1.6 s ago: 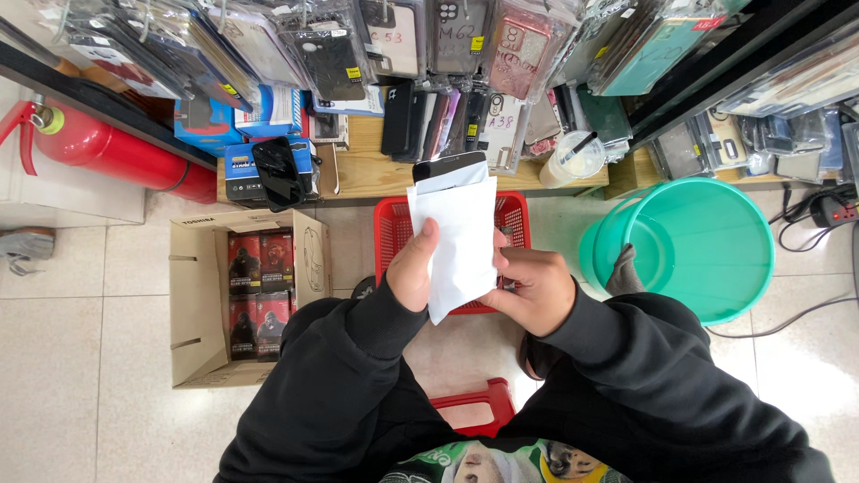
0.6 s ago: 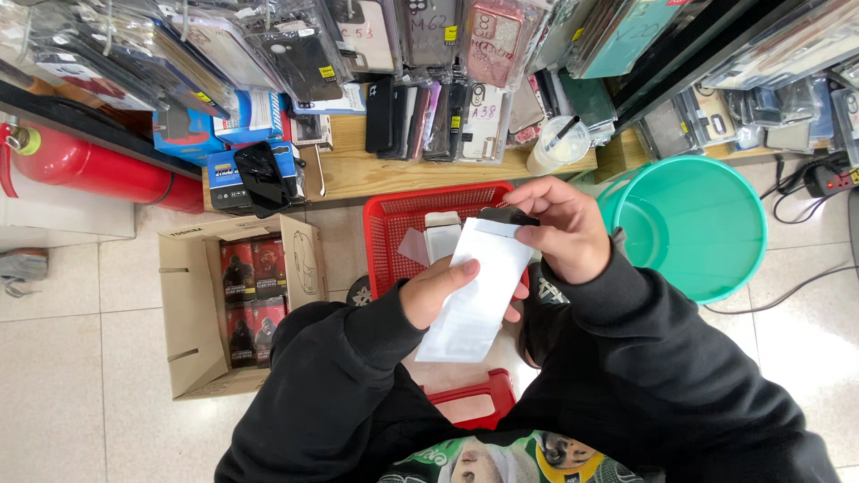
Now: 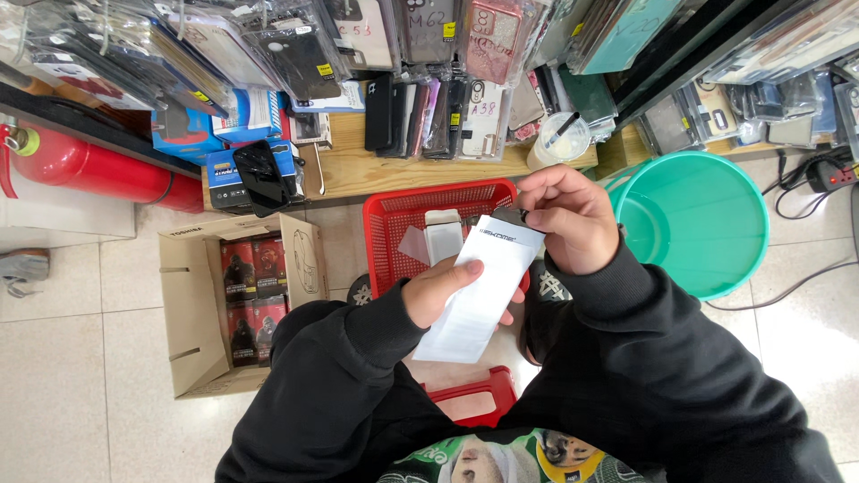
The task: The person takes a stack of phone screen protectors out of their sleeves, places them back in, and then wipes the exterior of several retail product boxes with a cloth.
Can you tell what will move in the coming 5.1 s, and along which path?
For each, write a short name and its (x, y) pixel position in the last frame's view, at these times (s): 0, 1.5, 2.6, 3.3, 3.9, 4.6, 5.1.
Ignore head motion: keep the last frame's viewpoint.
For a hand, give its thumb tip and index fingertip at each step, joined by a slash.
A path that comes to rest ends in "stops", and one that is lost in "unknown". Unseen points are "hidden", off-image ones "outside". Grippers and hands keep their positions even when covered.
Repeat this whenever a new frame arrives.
black glass screen protector: (511, 217) (532, 233) (457, 271) (417, 240) (440, 263) (443, 265) (450, 273)
white paper sleeve: (478, 288) (489, 303) (422, 268) (381, 220) (401, 225) (402, 222) (418, 222)
left hand: (481, 261)/(516, 272) (482, 241)/(551, 280) (413, 233)/(491, 248) (361, 214)/(437, 206) (396, 231)/(464, 214) (404, 234)/(471, 232) (409, 235)/(478, 226)
right hand: (528, 219)/(523, 183) (608, 141)/(534, 152) (489, 274)/(463, 193) (450, 377)/(403, 315) (471, 345)/(420, 294) (480, 346)/(441, 269) (474, 322)/(435, 256)

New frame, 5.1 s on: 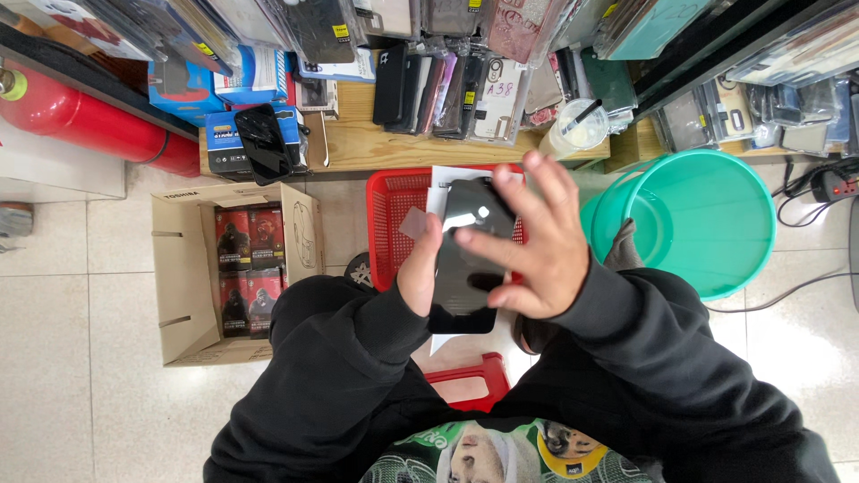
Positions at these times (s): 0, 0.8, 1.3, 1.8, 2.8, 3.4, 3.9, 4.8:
black glass screen protector: (471, 256) (448, 225) (482, 271) (486, 273) (453, 231) (408, 202) (422, 208) (397, 204)
white paper sleeve: (439, 201) (405, 189) (466, 205) (463, 219) (425, 259) (388, 244) (400, 242) (413, 284)
left hand: (429, 213)/(500, 210) (397, 192)/(478, 198) (464, 230)/(507, 212) (461, 239)/(523, 259) (415, 190)/(480, 197) (366, 174)/(438, 168) (370, 180)/(449, 160) (344, 179)/(424, 169)
right hand: (497, 309)/(460, 237) (459, 368)/(415, 309) (500, 302)/(466, 227) (525, 276)/(504, 188) (508, 293)/(484, 197) (494, 346)/(458, 266) (476, 369)/(431, 303) (495, 342)/(462, 267)

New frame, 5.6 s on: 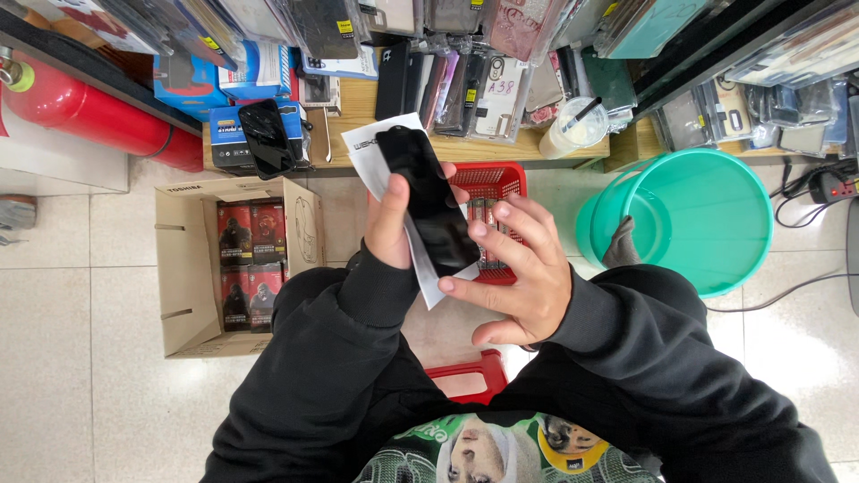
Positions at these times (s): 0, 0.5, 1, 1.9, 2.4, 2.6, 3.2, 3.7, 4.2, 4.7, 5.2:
black glass screen protector: (428, 203) (480, 233) (503, 234) (547, 208) (550, 202) (547, 198) (542, 205) (569, 178) (562, 167) (556, 172) (546, 176)
white paper sleeve: (409, 228) (448, 223) (473, 233) (447, 219) (465, 221) (469, 218) (466, 230) (465, 224) (465, 208) (468, 212) (472, 221)
left hand: (396, 183)/(422, 154) (476, 236)/(453, 147) (520, 281)/(480, 156) (464, 194)/(460, 159) (463, 197)/(464, 197) (475, 208)/(463, 204) (453, 186)/(452, 172) (458, 194)/(465, 184) (464, 202)/(476, 188) (465, 206)/(480, 192) (478, 212)/(490, 198)
right hand: (478, 348)/(442, 289) (506, 310)/(466, 245) (538, 237)/(517, 162) (601, 167)/(534, 127) (607, 166)/(540, 127) (602, 155)/(529, 130) (594, 170)/(533, 131) (637, 151)/(624, 88) (628, 143)/(619, 108) (615, 151)/(613, 120) (580, 166)/(608, 130)

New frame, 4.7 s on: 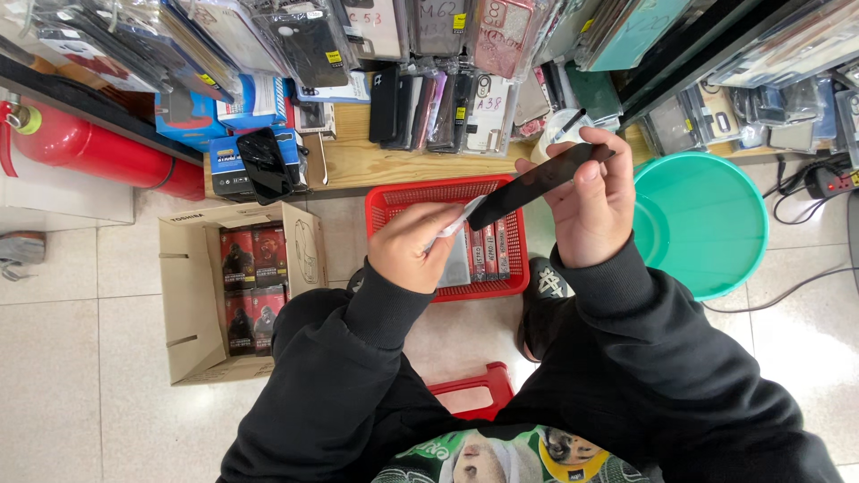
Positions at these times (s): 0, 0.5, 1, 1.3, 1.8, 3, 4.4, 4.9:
black glass screen protector: (537, 185) (526, 190) (482, 208) (477, 209) hidden hidden hidden hidden
white paper sleeve: (454, 228) (458, 237) (464, 265) (465, 266) (465, 269) (470, 259) (476, 240) (477, 239)
left hand: (451, 222)/(463, 209) (463, 228)/(474, 214) (463, 229)/(465, 235) (453, 223)/(456, 230) (461, 223)/(463, 218) (478, 236)/(463, 240) (469, 227)/(448, 235) (483, 236)/(448, 243)
right hand: (590, 163)/(588, 133) (556, 179)/(581, 143) (487, 232)/(483, 186) (480, 239)/(482, 195) (482, 237)/(480, 212) (481, 225)/(483, 216) (479, 232)/(477, 249) (525, 187)/(516, 198)

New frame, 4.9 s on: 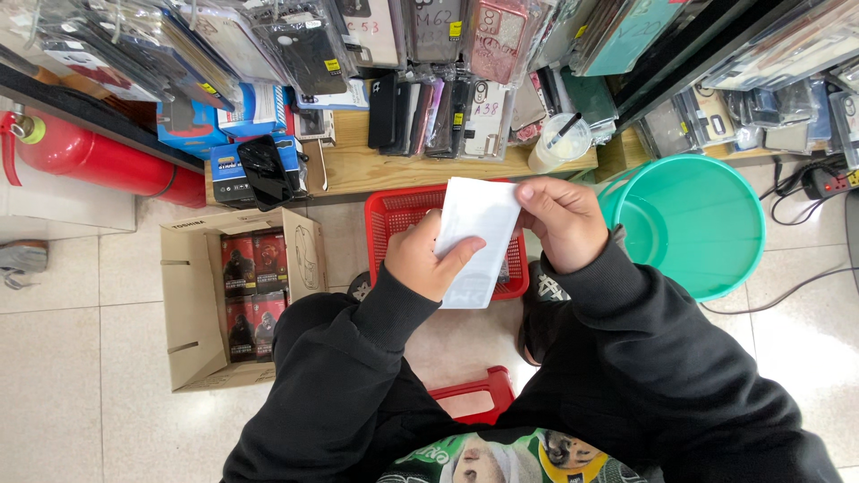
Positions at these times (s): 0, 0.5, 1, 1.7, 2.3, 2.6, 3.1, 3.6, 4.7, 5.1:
white paper sleeve: (475, 243) (448, 226) (436, 237) (452, 202) (455, 244) (455, 243) (459, 245) (463, 251) hidden hidden
stack of white sleeved screen protectors: hidden hidden hidden (436, 237) (436, 237) (436, 237) (459, 255) stops
left hand: (481, 240)/(446, 246) (458, 214)/(439, 223) (397, 182)/(404, 189) (455, 211)/(440, 198) (461, 266)/(436, 237) (458, 270)/(445, 241) (464, 277)/(446, 239) (467, 282)/(447, 247) (463, 270)/(438, 243) (462, 273)/(439, 244)
right hand: (521, 191)/(513, 202) (460, 260)/(458, 262) (445, 296)/(451, 308) (468, 196)/(469, 201) (467, 257)/(469, 250) (458, 258)/(469, 251) (465, 259)/(472, 258) stops

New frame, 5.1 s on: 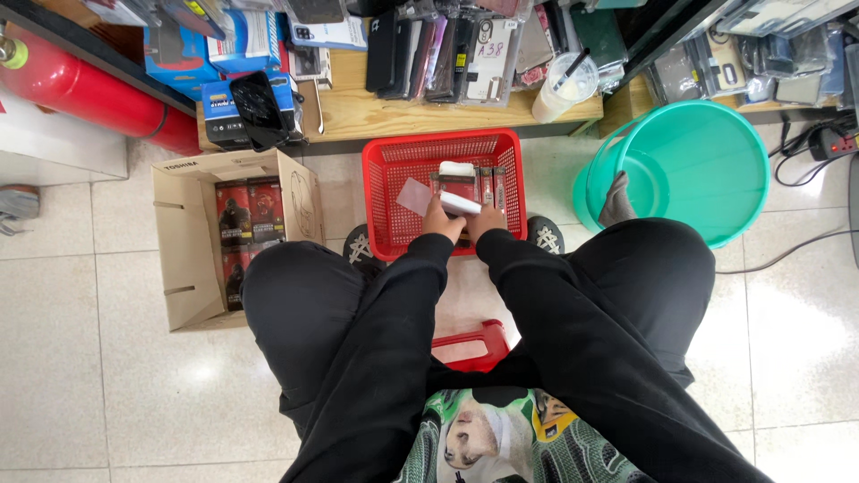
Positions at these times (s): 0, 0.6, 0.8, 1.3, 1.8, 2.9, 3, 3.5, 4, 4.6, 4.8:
stack of white sleeved screen protectors: (459, 205) (447, 97) (468, 130) (431, 166) (434, 164) (443, 146) (442, 145) (443, 139) (447, 132) (464, 116) (471, 110)
left hand: (463, 219)/(441, 191) (440, 111)/(421, 100) (454, 131)/(445, 114) (433, 141)/(460, 110) (425, 165)/(428, 123) (402, 136)/(408, 106) (405, 130)/(404, 97) (394, 133)/(403, 106) (397, 121)/(403, 94) (388, 127)/(389, 92) (367, 118)/(379, 73)
right hand: (468, 213)/(476, 211) (454, 119)/(458, 107) (474, 142)/(469, 134) (443, 219)/(444, 229) (440, 217)/(442, 237) (447, 199)/(444, 230) (447, 197)/(444, 230) (450, 193)/(446, 227) (452, 183)/(447, 219) (463, 173)/(453, 211) (470, 171)/(458, 203)

